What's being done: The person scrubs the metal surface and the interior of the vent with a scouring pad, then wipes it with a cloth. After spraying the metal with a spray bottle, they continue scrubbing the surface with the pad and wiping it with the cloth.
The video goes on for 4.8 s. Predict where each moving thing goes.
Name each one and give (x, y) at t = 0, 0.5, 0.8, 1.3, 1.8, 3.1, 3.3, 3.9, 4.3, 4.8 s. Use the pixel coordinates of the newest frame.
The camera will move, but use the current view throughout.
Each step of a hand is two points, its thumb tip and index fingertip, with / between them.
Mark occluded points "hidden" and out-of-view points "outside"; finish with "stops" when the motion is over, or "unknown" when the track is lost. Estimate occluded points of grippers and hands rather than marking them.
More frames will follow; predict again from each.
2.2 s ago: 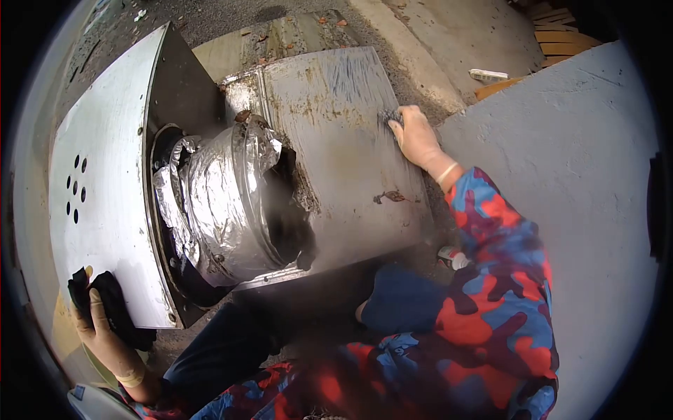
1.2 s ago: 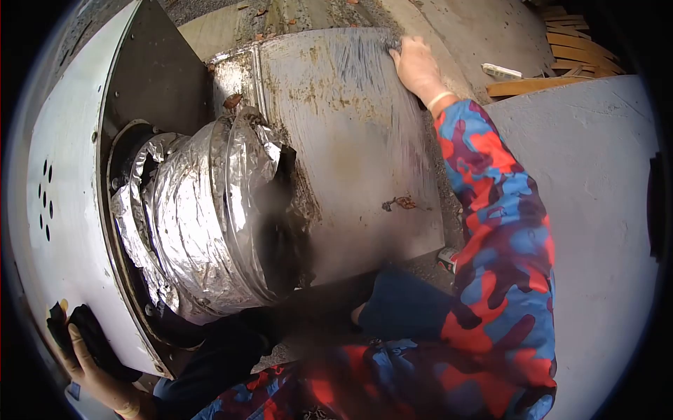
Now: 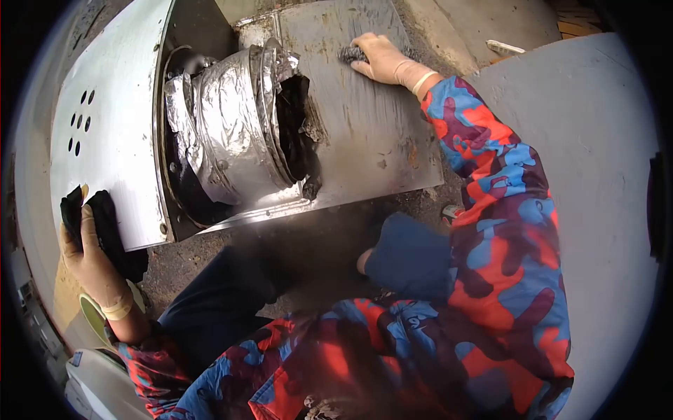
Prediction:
steel wool scouring pad: (352, 55) (374, 148) (426, 78) (413, 89) (407, 152) (350, 72) (369, 99) (360, 92) (363, 88) (363, 85)
left hand: (83, 211)/(79, 193) (85, 202)/(81, 186) (83, 204)/(79, 188) (84, 198)/(81, 184) (83, 196)/(80, 187) (79, 206)/(74, 196) stops
right hand: (354, 64)/(355, 43) (378, 163)/(378, 135) (416, 90)/(425, 78) (416, 106)/(422, 91) (344, 174)/(345, 161) (297, 74)/(288, 69) (316, 119)/(306, 113) (306, 103)/(303, 99) (311, 103)/(305, 100) (312, 102)/(304, 99)

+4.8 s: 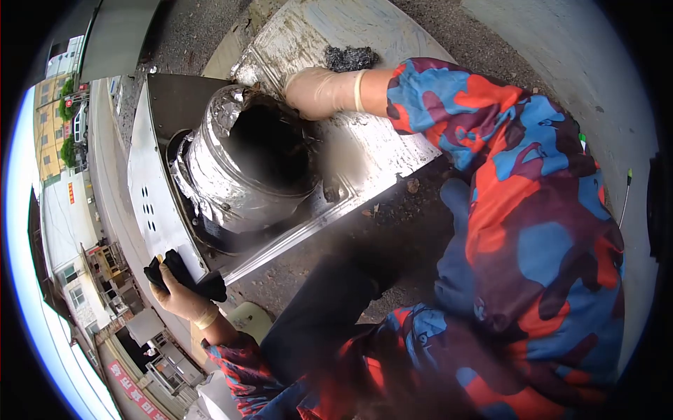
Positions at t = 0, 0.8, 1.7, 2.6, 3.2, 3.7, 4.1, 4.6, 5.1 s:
steel wool scouring pad: (349, 59) (353, 55) (380, 92) (346, 62) (332, 50) (319, 44) (318, 45) (309, 43) (283, 48)
left hand: (160, 267)/(156, 259) (161, 267)/(154, 259) (160, 265)/(155, 258) (160, 265)/(155, 260) (160, 267)/(156, 259) (161, 268)/(156, 262) (163, 268)/(158, 262) (168, 275)/(160, 269) (174, 283)/(164, 276)
right hand: (310, 105)/(306, 106) (299, 96)/(294, 94) (342, 153)/(336, 152) (297, 106)/(299, 103) (283, 86)/(279, 84) (268, 77)/(269, 75) (273, 83)/(272, 83) (268, 92)/(267, 90) (261, 97)/(260, 97)

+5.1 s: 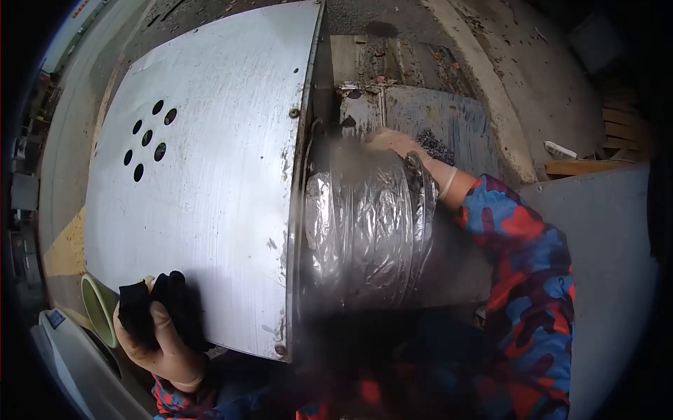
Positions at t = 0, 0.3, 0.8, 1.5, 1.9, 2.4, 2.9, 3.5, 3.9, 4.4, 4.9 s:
steel wool scouring pad: (433, 145) (350, 88) (347, 88) (409, 103) (407, 117) (334, 65) (337, 66) (335, 84) (325, 122) (328, 117) (327, 114)
left hand: (151, 307)/(132, 282) (153, 311)/(133, 295) (158, 317)/(132, 299) (159, 307)/(155, 316) (151, 306)/(146, 313) (154, 308)/(139, 301) (155, 308)/(138, 293) (151, 307)/(138, 296) (152, 314)/(134, 300) (153, 316)/(129, 290) (150, 313)/(131, 290)
right hand: (371, 153)/(365, 149) (365, 81)/(363, 81) (354, 79)/(350, 74) (345, 91)/(340, 83) (349, 147)/(343, 139) (330, 71)/(337, 64) (336, 65)/(338, 64) (327, 87)/(332, 85) (332, 137)/(328, 124) (339, 127)/(330, 118) (340, 126)/(332, 114)

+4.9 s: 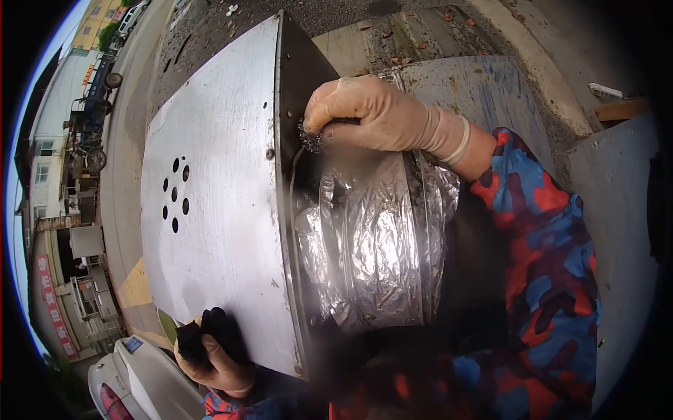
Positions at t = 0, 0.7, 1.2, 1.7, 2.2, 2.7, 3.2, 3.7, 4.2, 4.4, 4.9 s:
steel wool scouring pad: (311, 138) (289, 156) (321, 144) (354, 110) (354, 106) (372, 83) (389, 62) (404, 44) (359, 88) (375, 86) (381, 94)
left hand: (199, 338)/(182, 322) (203, 332)/(190, 321) (201, 338)/(183, 320) (204, 334)/(189, 321) (208, 337)/(191, 324) (209, 336)/(190, 322) (212, 335)/(193, 320) (216, 342)/(192, 323) (217, 342)/(194, 325) (218, 343)/(194, 327) (215, 345)/(204, 328)
right hand: (330, 144)/(315, 136) (303, 156)/(292, 146) (331, 146)/(322, 136) (359, 120)/(359, 111) (361, 128)/(357, 114) (368, 138)/(362, 128) (373, 133)/(367, 131) (406, 15)/(410, 10) (374, 97)/(370, 87) (370, 55)/(368, 48) (355, 86)/(350, 78)

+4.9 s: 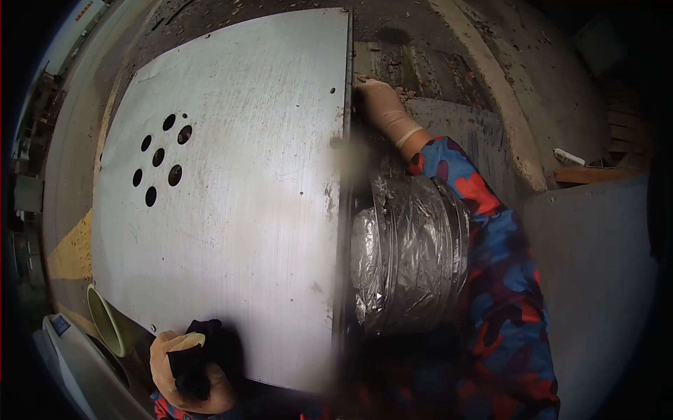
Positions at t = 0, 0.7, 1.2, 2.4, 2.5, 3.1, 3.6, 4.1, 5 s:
steel wool scouring pad: (382, 116) (389, 130) (383, 130) (363, 101) (355, 92) (440, 116) (491, 138) (471, 133) (449, 97)
black cloth: (204, 355) (203, 352) (202, 351) (198, 348) stops
left hand: (213, 362)/(185, 337) (209, 358)/(167, 331) (207, 356)/(166, 328) (202, 357)/(166, 335) (200, 355)/(165, 334) (198, 348)/(168, 329) (200, 344)/(172, 330) (190, 339)/(166, 317) (194, 342)/(171, 320)
right hand: (360, 102)/(358, 93) (390, 97)/(387, 94) (382, 95)/(381, 92) (373, 100)/(370, 93) (362, 92)/(358, 88) (378, 88)/(373, 83) (487, 110)/(482, 103) (474, 104)/(469, 96) (453, 111)/(449, 109)

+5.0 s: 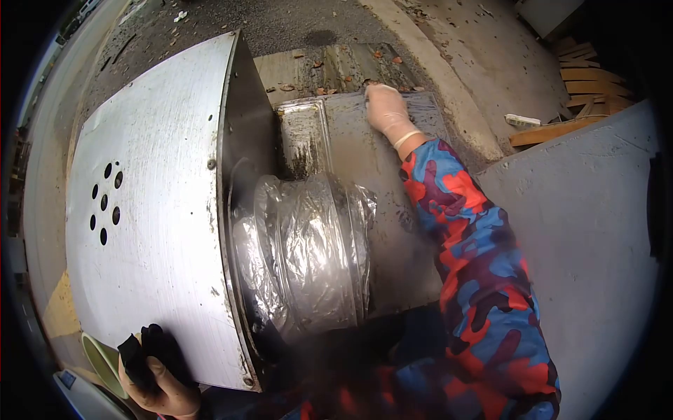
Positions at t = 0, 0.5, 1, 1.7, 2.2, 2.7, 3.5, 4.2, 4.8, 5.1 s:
steel wool scouring pad: (369, 86) (409, 98) (416, 96) (359, 95) (341, 124) (320, 159) (314, 107) (361, 152) (407, 201) (368, 208)
left hand: (149, 353)/(129, 335) (144, 358)/(123, 335) (144, 358)/(124, 336) (148, 359)/(126, 340) (148, 359)/(123, 342) (156, 365)/(128, 352) (157, 368)/(126, 355) (152, 366)/(126, 351) (145, 349)/(125, 328) (142, 348)/(129, 324)
right hand: (375, 99)/(372, 98) (414, 101)/(409, 97) (418, 97)/(415, 94) (362, 97)/(357, 91) (341, 176)/(330, 172) (330, 164)/(324, 163) (317, 107)/(314, 105) (292, 176)/(287, 172) (406, 211)/(398, 198) (368, 245)/(358, 240)

